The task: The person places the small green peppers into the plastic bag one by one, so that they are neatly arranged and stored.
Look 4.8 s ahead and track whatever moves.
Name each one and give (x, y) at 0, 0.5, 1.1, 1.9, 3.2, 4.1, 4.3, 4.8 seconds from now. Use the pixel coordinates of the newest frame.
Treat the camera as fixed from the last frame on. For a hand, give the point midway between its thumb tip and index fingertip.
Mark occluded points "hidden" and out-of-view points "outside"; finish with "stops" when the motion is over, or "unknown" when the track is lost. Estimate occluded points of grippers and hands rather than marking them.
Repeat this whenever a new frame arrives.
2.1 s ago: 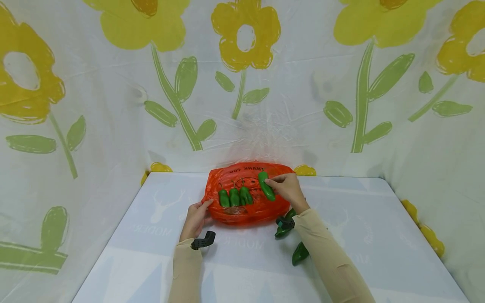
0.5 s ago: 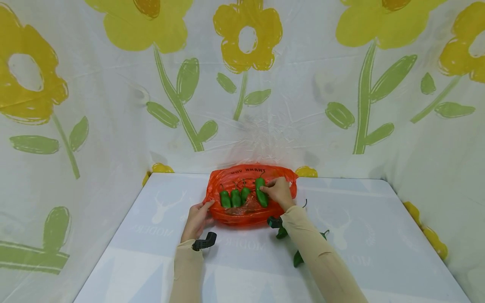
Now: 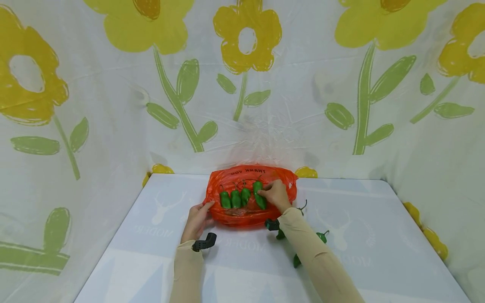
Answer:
right hand: (259, 192) (258, 195) (257, 197) (260, 191) (299, 193) (325, 221) (325, 228) (329, 238)

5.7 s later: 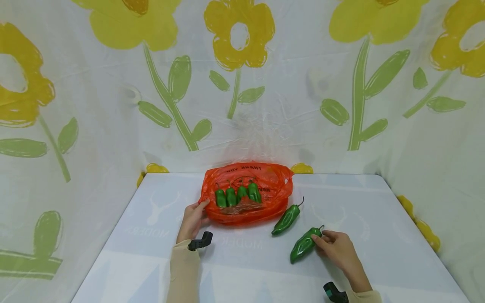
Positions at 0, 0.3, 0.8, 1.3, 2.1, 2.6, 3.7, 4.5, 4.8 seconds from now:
small green pepper: (305, 244) (305, 244) (304, 243) (302, 242) (301, 243) (304, 240) (303, 227) (298, 214) (297, 209)
right hand: (316, 235) (315, 234) (312, 233) (310, 233) (308, 232) (311, 230) (309, 217) (303, 206) (302, 200)

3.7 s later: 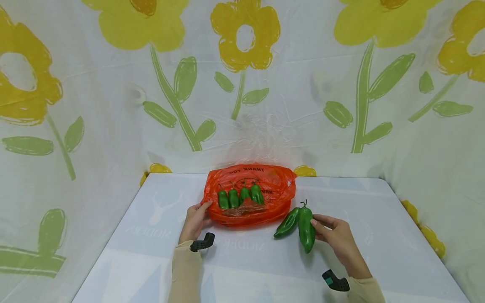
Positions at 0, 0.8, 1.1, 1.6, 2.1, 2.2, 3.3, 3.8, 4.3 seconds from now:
small green pepper: (306, 229) (301, 217) (300, 212) (300, 204) (292, 198) (291, 197) (278, 189) (273, 186) (270, 185)
right hand: (311, 219) (306, 208) (305, 203) (304, 194) (296, 187) (294, 186) (281, 180) (275, 178) (272, 177)

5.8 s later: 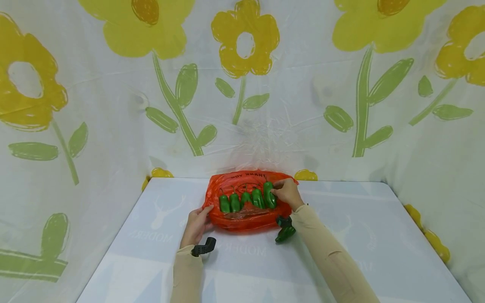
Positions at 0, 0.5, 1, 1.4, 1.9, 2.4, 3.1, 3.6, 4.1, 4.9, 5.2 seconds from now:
small green pepper: (286, 233) (286, 233) (286, 233) (286, 233) (286, 233) (286, 233) (286, 233) (286, 233) (286, 233) (286, 233) (293, 224)
right hand: (271, 189) (270, 194) (269, 197) (267, 198) (269, 193) (279, 187) (297, 194) (306, 199) (307, 203) (304, 215) (303, 218)

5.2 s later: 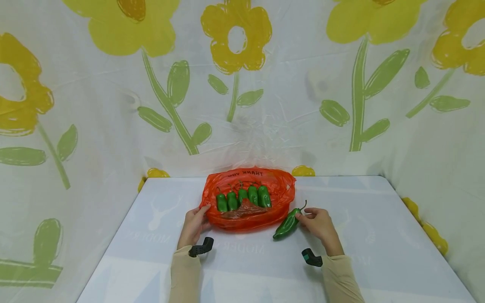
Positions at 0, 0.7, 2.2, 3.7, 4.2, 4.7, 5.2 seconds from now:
small green pepper: (288, 224) (289, 224) (295, 221) (298, 214) (298, 210) (295, 201) (290, 192)
right hand: (300, 215) (295, 217) (300, 213) (303, 204) (303, 200) (300, 189) (295, 180)

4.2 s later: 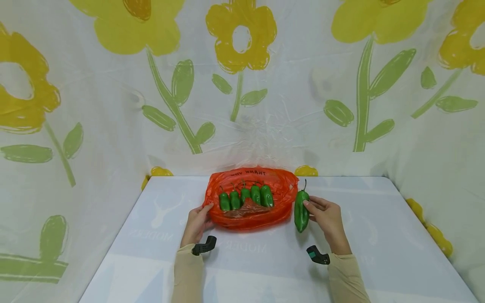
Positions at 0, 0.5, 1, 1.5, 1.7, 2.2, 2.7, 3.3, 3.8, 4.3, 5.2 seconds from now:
small green pepper: (302, 210) (299, 201) (294, 191) (290, 185) (288, 184) (282, 183) (278, 183) (278, 188) (278, 191) (278, 193) (275, 195)
right hand: (306, 200) (303, 190) (298, 180) (293, 175) (291, 173) (286, 173) (282, 174) (281, 180) (281, 185) (279, 189) (277, 194)

